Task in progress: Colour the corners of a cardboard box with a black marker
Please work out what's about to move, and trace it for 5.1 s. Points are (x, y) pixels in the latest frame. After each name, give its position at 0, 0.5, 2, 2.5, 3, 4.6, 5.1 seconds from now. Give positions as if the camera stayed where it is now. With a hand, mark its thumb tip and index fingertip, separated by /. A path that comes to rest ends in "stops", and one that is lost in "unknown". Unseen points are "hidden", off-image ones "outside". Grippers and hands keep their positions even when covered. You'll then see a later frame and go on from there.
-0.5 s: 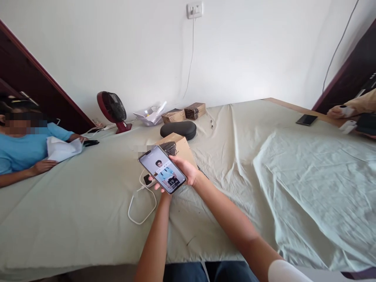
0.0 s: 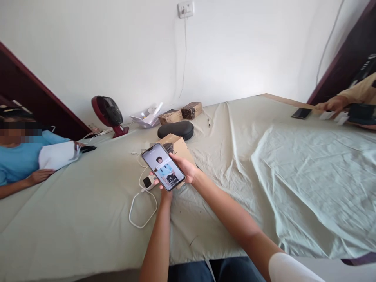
cardboard box with blackened corner: hidden (169, 160) (186, 129) (182, 137) (176, 138) (170, 152) (169, 147)
dark smartphone: (163, 167) hidden (215, 154) stops

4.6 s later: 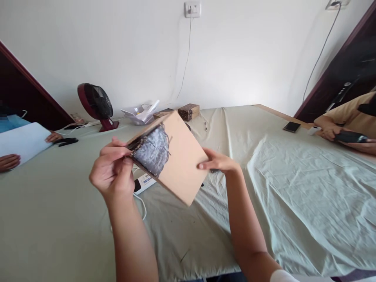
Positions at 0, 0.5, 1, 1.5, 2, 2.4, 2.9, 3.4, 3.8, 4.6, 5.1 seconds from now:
cardboard box with blackened corner: (169, 157) (169, 151) (175, 161) (174, 176) (173, 176) (174, 176) (173, 174) (174, 166) (173, 167) (172, 168) (171, 171)
black marker: (199, 176) (199, 176) hidden hidden hidden (210, 181) (208, 194) (173, 221) (171, 214) (183, 215) (194, 212)
left hand: (137, 156)/(129, 158) (148, 166)/(138, 128) (156, 166)/(158, 138) (158, 175)/(153, 149) (154, 176)/(151, 151) (157, 176)/(154, 149) (159, 170)/(158, 154) (166, 172)/(161, 164) (172, 170)/(161, 165) (169, 167)/(161, 166) (161, 169)/(155, 166)

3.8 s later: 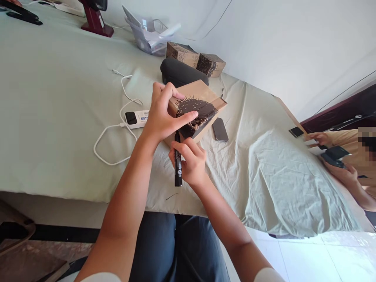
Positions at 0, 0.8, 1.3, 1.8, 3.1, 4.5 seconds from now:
cardboard box with blackened corner: (195, 111) (194, 113) (196, 115) (194, 119) (197, 123) (204, 116)
black marker: (178, 160) (195, 164) (216, 165) (234, 157) (256, 156) (256, 152)
black marker cap: (224, 124) (224, 124) (224, 124) (224, 124) (224, 124) (225, 142)
left hand: (193, 115)/(182, 102) (189, 110)/(181, 103) (182, 107)/(173, 100) (165, 109)/(165, 99) (165, 112)/(165, 102) unknown
right hand: (173, 147)/(168, 145) (185, 148)/(182, 150) (199, 151)/(199, 156) (206, 147)/(206, 151) (237, 146)/(233, 146) (226, 149)/(231, 152)

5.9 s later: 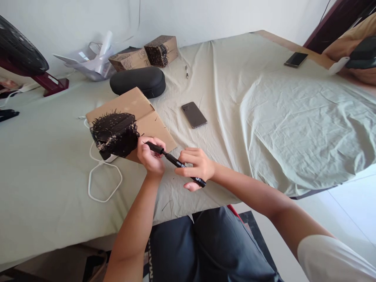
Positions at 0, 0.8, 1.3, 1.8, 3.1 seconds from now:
black marker: (183, 168) (184, 161) (187, 154) (185, 151) (185, 147)
black marker cap: (154, 146) (167, 147) (172, 142) (171, 139) (173, 135)
left hand: (144, 141)/(154, 146) (172, 144)/(169, 149) (183, 143)/(175, 141) (177, 140)/(173, 130) (176, 142)/(168, 131)
right hand: (185, 189)/(177, 176) (184, 166)/(179, 167) (187, 159)/(181, 159) (184, 155)/(179, 155) (185, 152)/(178, 153)

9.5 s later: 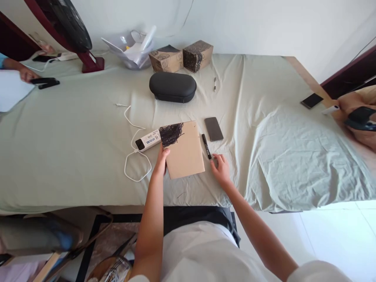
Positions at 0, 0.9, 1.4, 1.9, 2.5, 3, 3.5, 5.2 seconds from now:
cardboard box with blackened corner: (182, 149) (192, 147) (197, 157) (197, 151) (197, 159) (203, 175) (194, 169) (198, 186)
left hand: (168, 147)/(173, 143) (179, 183)/(171, 159) (178, 175)/(166, 165) (184, 171)/(172, 153) (179, 176)/(164, 153) (173, 166)/(172, 156) (173, 166)/(177, 160) (186, 189)/(187, 164)
right hand: (212, 161)/(211, 156) (213, 177)/(208, 156) (219, 177)/(219, 156) (238, 165)/(233, 150) (237, 169)/(233, 150) (232, 202)/(239, 179) (208, 201)/(226, 151) (220, 173)/(212, 151)

